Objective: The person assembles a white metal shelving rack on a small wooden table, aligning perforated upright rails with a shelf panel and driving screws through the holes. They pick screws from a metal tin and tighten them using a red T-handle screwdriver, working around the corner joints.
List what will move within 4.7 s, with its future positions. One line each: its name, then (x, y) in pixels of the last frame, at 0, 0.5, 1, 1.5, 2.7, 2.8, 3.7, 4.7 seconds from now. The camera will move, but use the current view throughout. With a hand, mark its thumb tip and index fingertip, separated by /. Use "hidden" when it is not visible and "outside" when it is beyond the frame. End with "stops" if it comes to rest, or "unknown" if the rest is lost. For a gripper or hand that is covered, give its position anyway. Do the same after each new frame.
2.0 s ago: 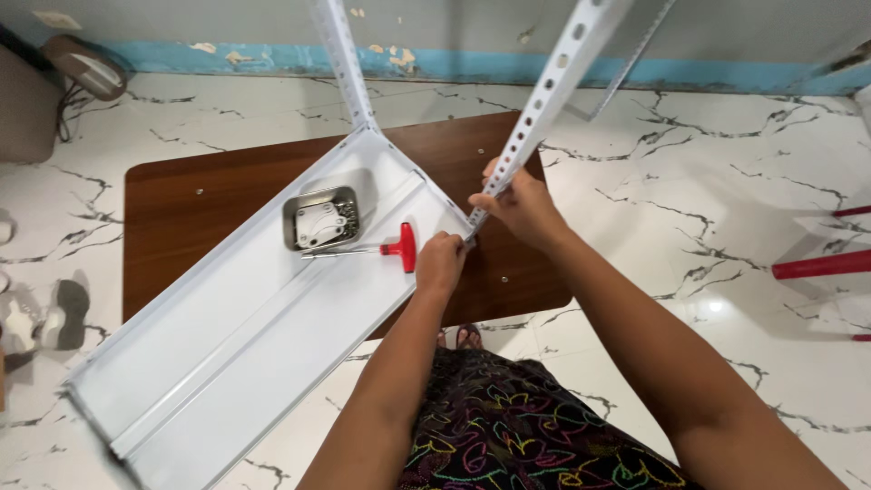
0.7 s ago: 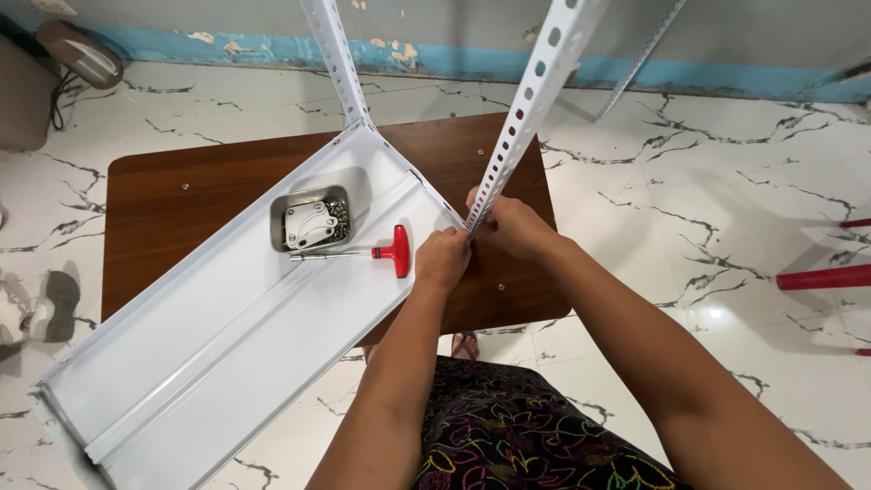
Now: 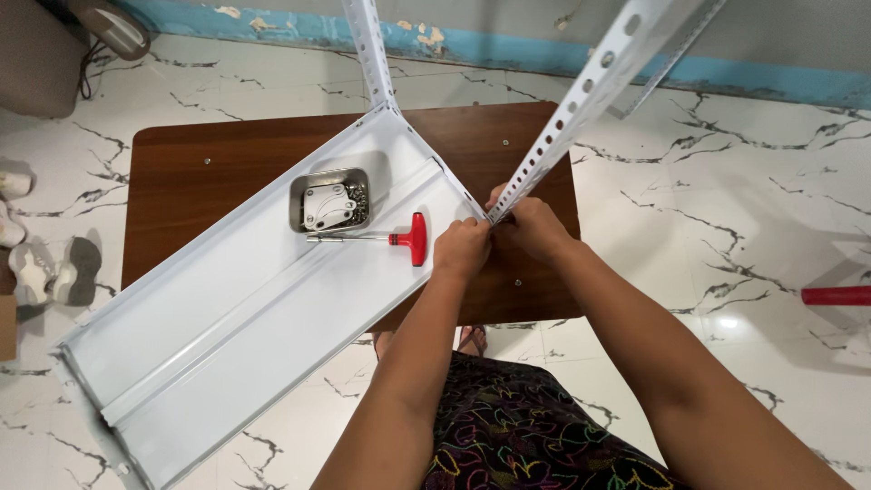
white perforated upright rail: (572, 116) (603, 116) (596, 113) (588, 107) (628, 121) (628, 122) (613, 127) (594, 131)
left hand: (486, 240)/(483, 234) (490, 239)/(484, 235) (485, 230)/(486, 236) (486, 228)/(485, 235) (358, 194)/(355, 186) (357, 193)/(354, 188) (367, 174)/(362, 173) (487, 229)/(483, 221)

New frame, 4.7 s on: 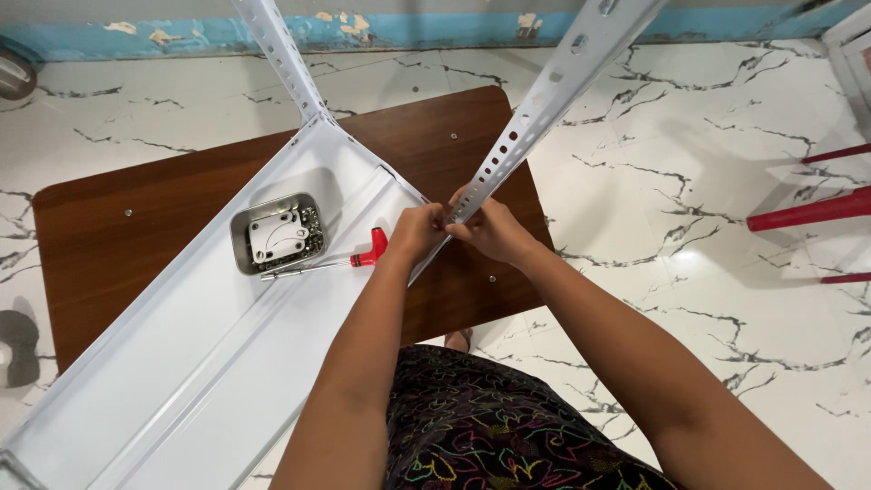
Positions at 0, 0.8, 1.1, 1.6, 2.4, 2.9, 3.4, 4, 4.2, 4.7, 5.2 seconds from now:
white perforated upright rail: (536, 114) (531, 111) (520, 114) (499, 114) (520, 120) (519, 119) (503, 117) stops

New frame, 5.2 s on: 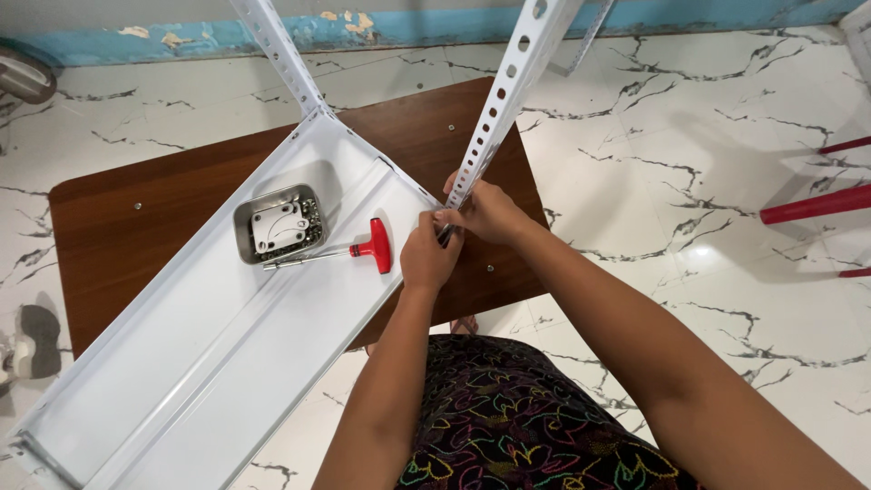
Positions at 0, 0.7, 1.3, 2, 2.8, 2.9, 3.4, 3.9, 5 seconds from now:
white perforated upright rail: (499, 105) (477, 107) (457, 110) (474, 111) (485, 109) (489, 109) (495, 107) (469, 105) (558, 111)
white corner bracket: hidden hidden (474, 248) (467, 223) hidden hidden hidden hidden hidden
right hand: (438, 218)/(450, 196) (461, 247)/(467, 213) (474, 245)/(479, 241) (453, 231)/(462, 235) (461, 222)/(464, 216) (461, 222)/(463, 217) (456, 224)/(459, 186) (446, 226)/(438, 196) (331, 229)/(339, 235)

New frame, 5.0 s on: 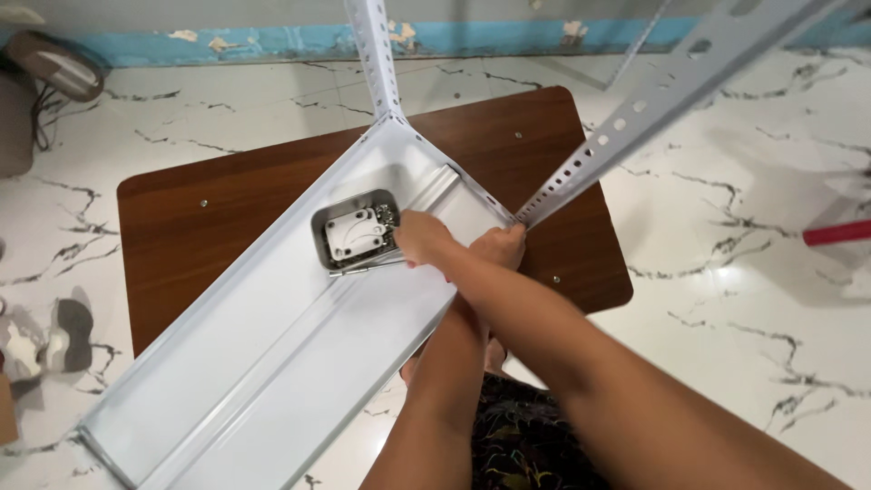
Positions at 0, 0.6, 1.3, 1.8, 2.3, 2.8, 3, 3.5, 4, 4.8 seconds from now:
white perforated upright rail: (633, 122) (552, 114) (507, 102) (504, 106) (524, 104) (542, 104) (543, 103) (529, 98) (508, 101) (528, 114)
metal tin of screws and brackets: (357, 230) (575, 279) (581, 209) (592, 210) (592, 210) (592, 210) (592, 210) (587, 203) (589, 171) (589, 171)
right hand: (397, 233)/(403, 239) (630, 291)/(619, 302) (616, 214)/(629, 211) (569, 206)/(563, 202) (559, 208)/(559, 200) (564, 203)/(561, 204) (559, 203)/(563, 199) (626, 236)/(623, 234) (571, 250)/(567, 244) (568, 252)/(565, 250)

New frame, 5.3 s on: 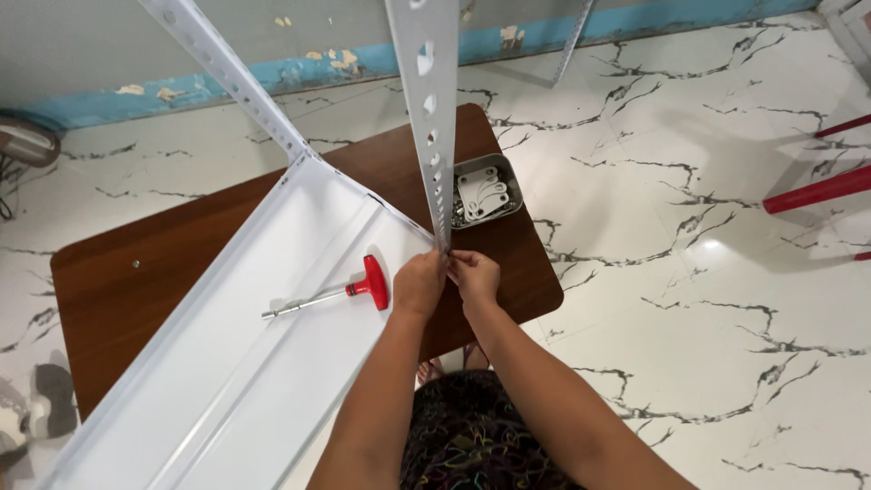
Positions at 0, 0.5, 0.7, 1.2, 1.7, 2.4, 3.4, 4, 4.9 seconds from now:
white perforated upright rail: (433, 125) (447, 127) (446, 130) (445, 135) (436, 136) (457, 135) (430, 119) (416, 128) (420, 130)
red T-handle screwdriver: (344, 290) (344, 290) (344, 290) (344, 290) (344, 290) (344, 290) (425, 322) (524, 294) (551, 268)
right hand: (451, 255)/(450, 253) (451, 248)/(454, 248) (451, 247)/(452, 249) (451, 252)/(464, 251) (455, 245)/(470, 247) (392, 299)/(404, 289) (471, 335)/(473, 316) (534, 340)/(546, 315) (559, 307)/(573, 294)

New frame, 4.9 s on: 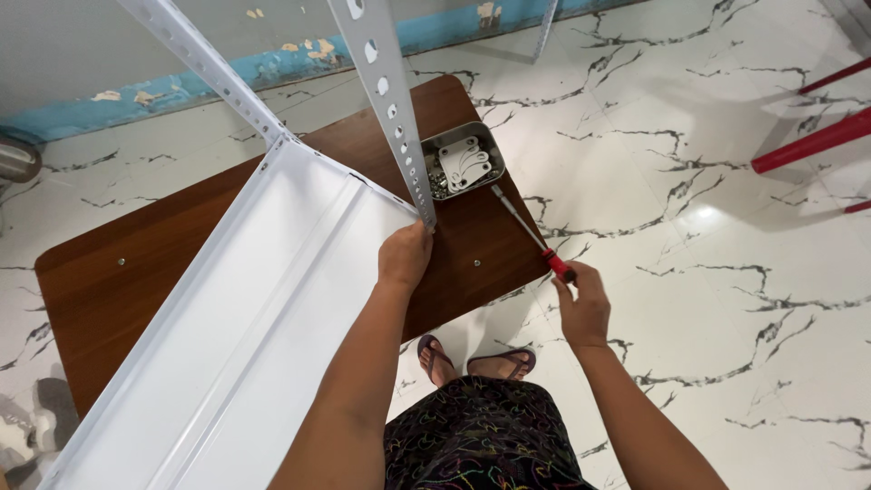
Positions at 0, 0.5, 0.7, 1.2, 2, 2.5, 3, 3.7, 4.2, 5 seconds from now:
white perforated upright rail: (395, 113) (388, 109) (390, 110) (388, 112) (387, 110) (372, 106) (365, 117) (369, 121) (373, 121) (348, 115)
red T-handle screwdriver: (538, 241) (502, 256) (503, 256) (501, 256) (501, 261) (498, 266) (498, 271) (497, 268) (500, 264) (503, 256)
right hand: (550, 280)/(562, 266) (537, 282)/(542, 263) (539, 281)/(544, 262) (536, 278)/(543, 255) (540, 282)/(545, 266) (539, 291)/(534, 282) (536, 295)/(536, 283) (538, 280)/(537, 279) (536, 284)/(530, 284) (539, 281)/(545, 256)

